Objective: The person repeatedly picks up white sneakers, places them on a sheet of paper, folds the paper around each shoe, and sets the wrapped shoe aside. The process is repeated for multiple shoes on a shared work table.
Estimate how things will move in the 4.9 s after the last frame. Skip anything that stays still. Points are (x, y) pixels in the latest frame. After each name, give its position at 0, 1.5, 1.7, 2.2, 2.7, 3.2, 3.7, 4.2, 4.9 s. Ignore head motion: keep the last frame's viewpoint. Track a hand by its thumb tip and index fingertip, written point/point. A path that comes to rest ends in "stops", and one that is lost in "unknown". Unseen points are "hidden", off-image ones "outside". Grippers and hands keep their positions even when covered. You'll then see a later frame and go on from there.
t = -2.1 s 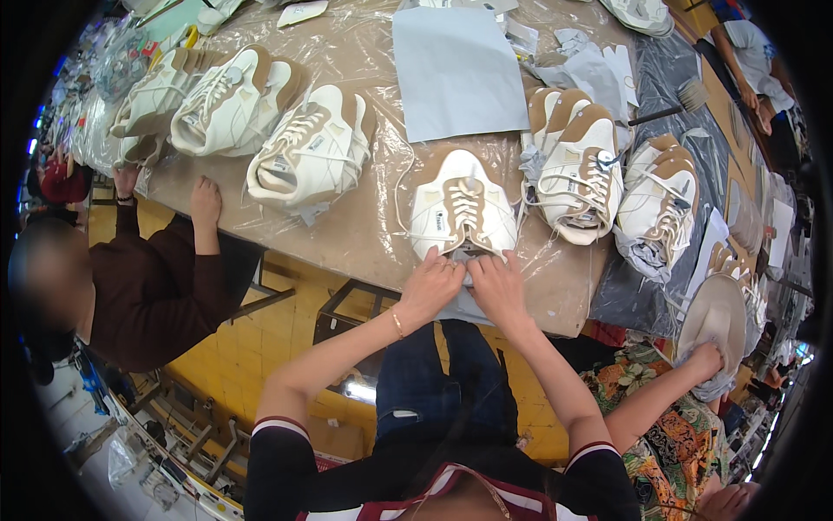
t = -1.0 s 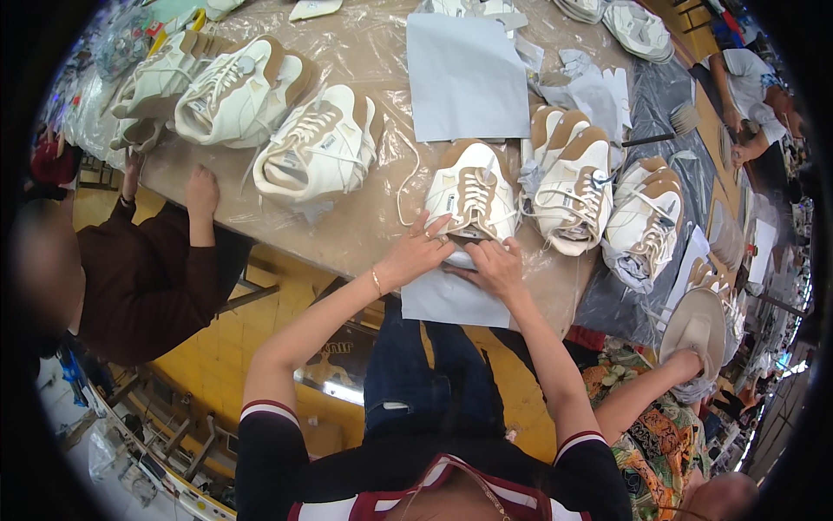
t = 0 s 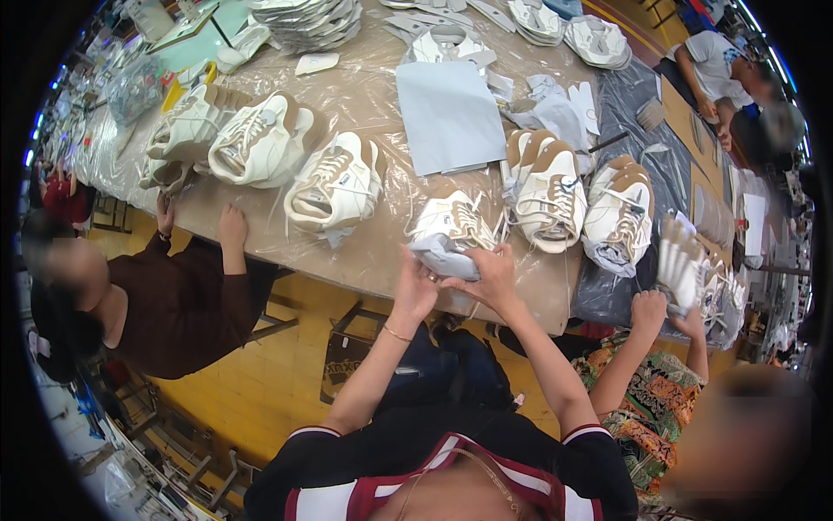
white and tan sneaker upper: (456, 228) (488, 206) (488, 205) (459, 206) (471, 233) (467, 245) (472, 241) (467, 247) (472, 223)
pale blue paper sheet: (445, 259) (517, 206) (514, 206) (439, 226) (448, 255) (450, 289) (465, 294) (463, 299) (470, 265)
left hand: (403, 246)/(433, 243) (492, 263)/(495, 258) (494, 264)/(494, 252) (422, 246)/(453, 239) (428, 245)/(451, 249) (435, 285)/(420, 265) (449, 294)/(458, 280) (460, 320)/(451, 299) (472, 264)/(456, 267)
right hand: (443, 285)/(464, 257) (540, 187)/(526, 199) (535, 190)/(526, 199) (437, 249)/(458, 230) (459, 285)/(462, 263) (457, 302)/(454, 294) (480, 298)/(479, 287) (464, 309)/(474, 302) (469, 270)/(487, 277)

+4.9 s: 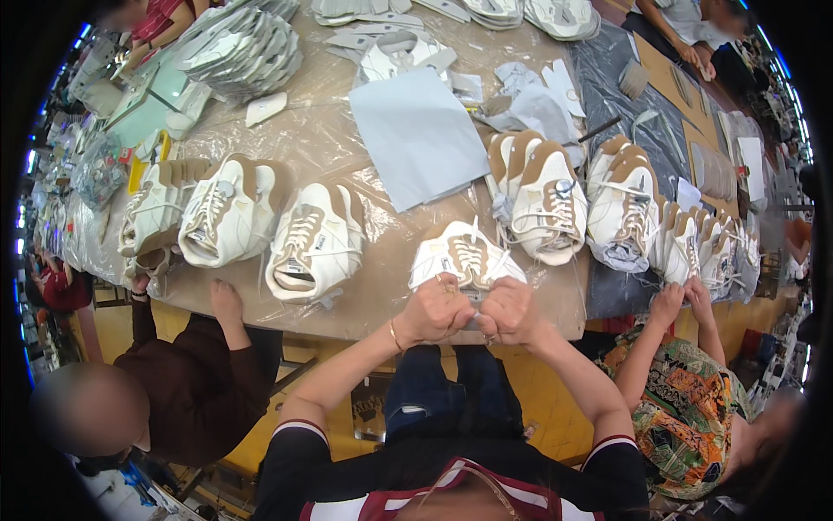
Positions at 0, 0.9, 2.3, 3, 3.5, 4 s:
white and tan sneaker upper: (466, 263) (330, 116) stops
pale blue paper sheet: (472, 310) (325, 152) (335, 147) stops
white and tan sneaker upper: (312, 241) (312, 241) (457, 274) (466, 282) stops
pale blue paper sheet: (416, 137) (416, 137) (416, 137) (422, 136) (440, 138) (454, 127)
left hand: (474, 310)/(458, 314) (321, 310)/(301, 291) (376, 283)/(364, 268) (400, 168)/(391, 164) (405, 176)/(403, 180) (413, 161)/(418, 168)
right hand: (472, 316)/(493, 316) (331, 156)/(341, 137) (466, 290)/(463, 265) (462, 123)/(466, 129) (495, 122)/(496, 124) (446, 154)/(451, 136)

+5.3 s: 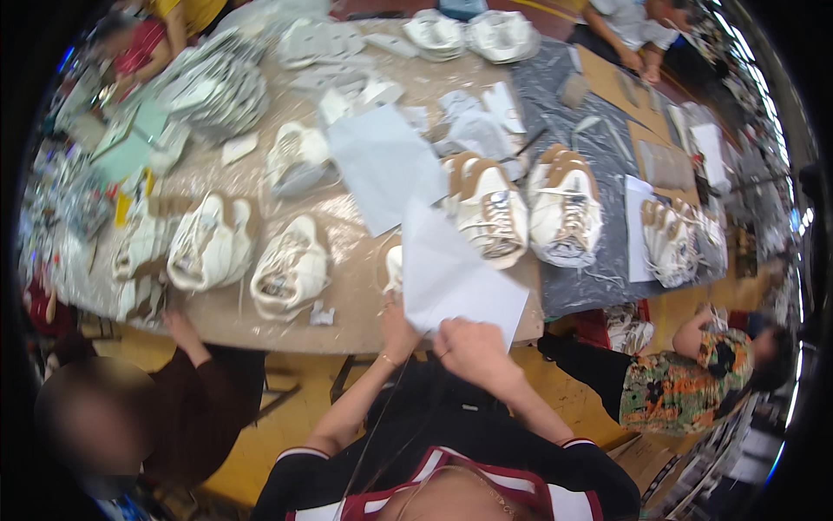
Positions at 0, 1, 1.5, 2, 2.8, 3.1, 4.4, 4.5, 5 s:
white and tan sneaker upper: (394, 270) (401, 234) (401, 234) (401, 234) (409, 248) (411, 247) (400, 248) (396, 246) (383, 244)
pale blue paper sheet: (456, 277) (409, 296) (412, 302) (415, 289) (437, 312) (428, 321) (414, 316) (408, 313) (380, 283)
left hand: (428, 320)/(408, 291) (383, 330)/(374, 319) (370, 333)/(363, 304) (378, 314)/(356, 301) (402, 314)/(401, 286) (405, 315)/(405, 296) (414, 304)/(412, 288) (408, 299)/(410, 282) (397, 297)/(374, 284)
right hand: (439, 335)/(451, 337) (433, 307)/(446, 290) (447, 348)/(451, 334) (441, 292)/(448, 268) (423, 296)/(418, 282) (423, 310)/(424, 291) (415, 308)/(425, 286) (410, 306)/(426, 286) (408, 303)/(428, 282)

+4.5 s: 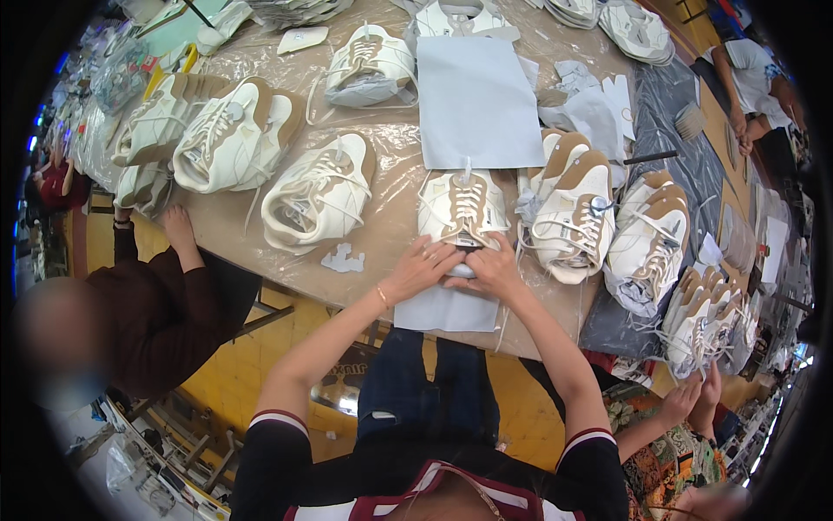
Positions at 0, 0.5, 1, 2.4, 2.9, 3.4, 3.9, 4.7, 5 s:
white and tan sneaker upper: (462, 212) (456, 209) (475, 207) (465, 227) (472, 213) (454, 214) (455, 213) (459, 198) (492, 191)
pale blue paper sheet: (448, 300) (442, 262) (462, 254) (453, 277) (458, 269) (445, 262) (447, 261) (472, 236) (501, 228)
left hand: (446, 271)/(457, 254) (441, 274)/(416, 245) (420, 223)/(448, 215) (472, 302)/(469, 281) (466, 279)/(463, 272) (476, 282)/(471, 265) (438, 286)/(442, 263) (471, 256)/(484, 234) (491, 265)/(478, 235)
right hand: (446, 283)/(473, 266) (450, 284)/(481, 266) (467, 271)/(496, 242) (521, 255)/(491, 243) (483, 287)/(496, 276) (488, 263)/(498, 254) (451, 285)/(453, 260) (467, 257)/(500, 233) (524, 243)/(517, 238)

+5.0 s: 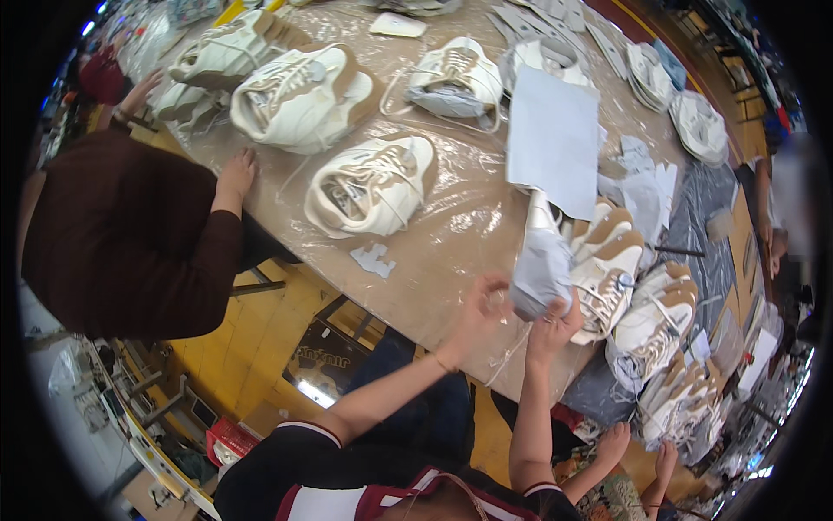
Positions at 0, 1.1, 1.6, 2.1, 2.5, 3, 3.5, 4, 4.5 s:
white and tan sneaker upper: (543, 241) (453, 39) (461, 78) (457, 73) stops
pale blue paper sheet: (539, 276) (430, 88) (433, 103) (443, 98) stops
white and tan sneaker upper: (370, 185) (370, 185) (370, 185) (370, 185) (381, 180) (460, 229) (494, 286) stops
left hand: (517, 307)/(512, 275) (394, 119)/(409, 116) (422, 100)/(418, 91) (377, 162)/(370, 137) (353, 191)/(343, 183) (425, 302)/(386, 243) (423, 246)/(415, 227) (450, 318)/(450, 300) (468, 292)/(470, 275)
right hand: (558, 297)/(548, 289) (446, 112)/(472, 115) (419, 113)/(433, 87) (427, 175)/(449, 144) (393, 204)/(428, 183) (467, 283)/(509, 241) (503, 286)/(527, 257) (561, 215)/(559, 191) (563, 215)/(554, 180)

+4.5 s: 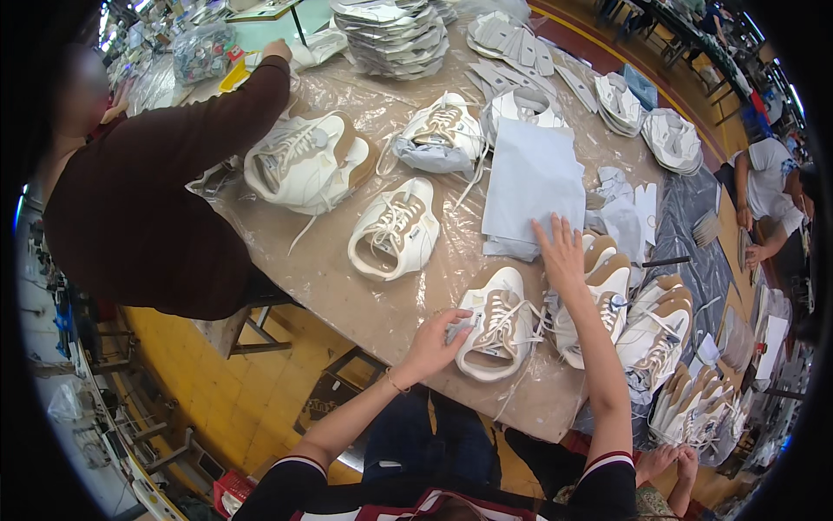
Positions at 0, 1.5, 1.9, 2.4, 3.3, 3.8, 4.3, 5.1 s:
white and tan sneaker upper: (495, 322) (497, 304) stops
pale blue paper sheet: (535, 184) (493, 338) (515, 351) (527, 345) (537, 338) (629, 412) (502, 345) (485, 374)
pale blue paper sheet: hidden hidden hidden hidden (511, 350) (510, 224) (590, 179) (620, 219)
left hand: (469, 331)/(469, 316) (466, 352)/(463, 348) (500, 364)/(500, 365) (492, 343)/(492, 350) (507, 342)/(508, 343) (469, 156)/(474, 161) (465, 342)/(464, 328) (441, 372)/(431, 359)
right hand: (552, 251)/(539, 220) (513, 362)/(531, 340) (511, 354)/(515, 347) (502, 366)/(508, 358) (526, 357)/(531, 357) (679, 428)/(687, 411) (458, 355)/(461, 347) (507, 387)/(519, 374)

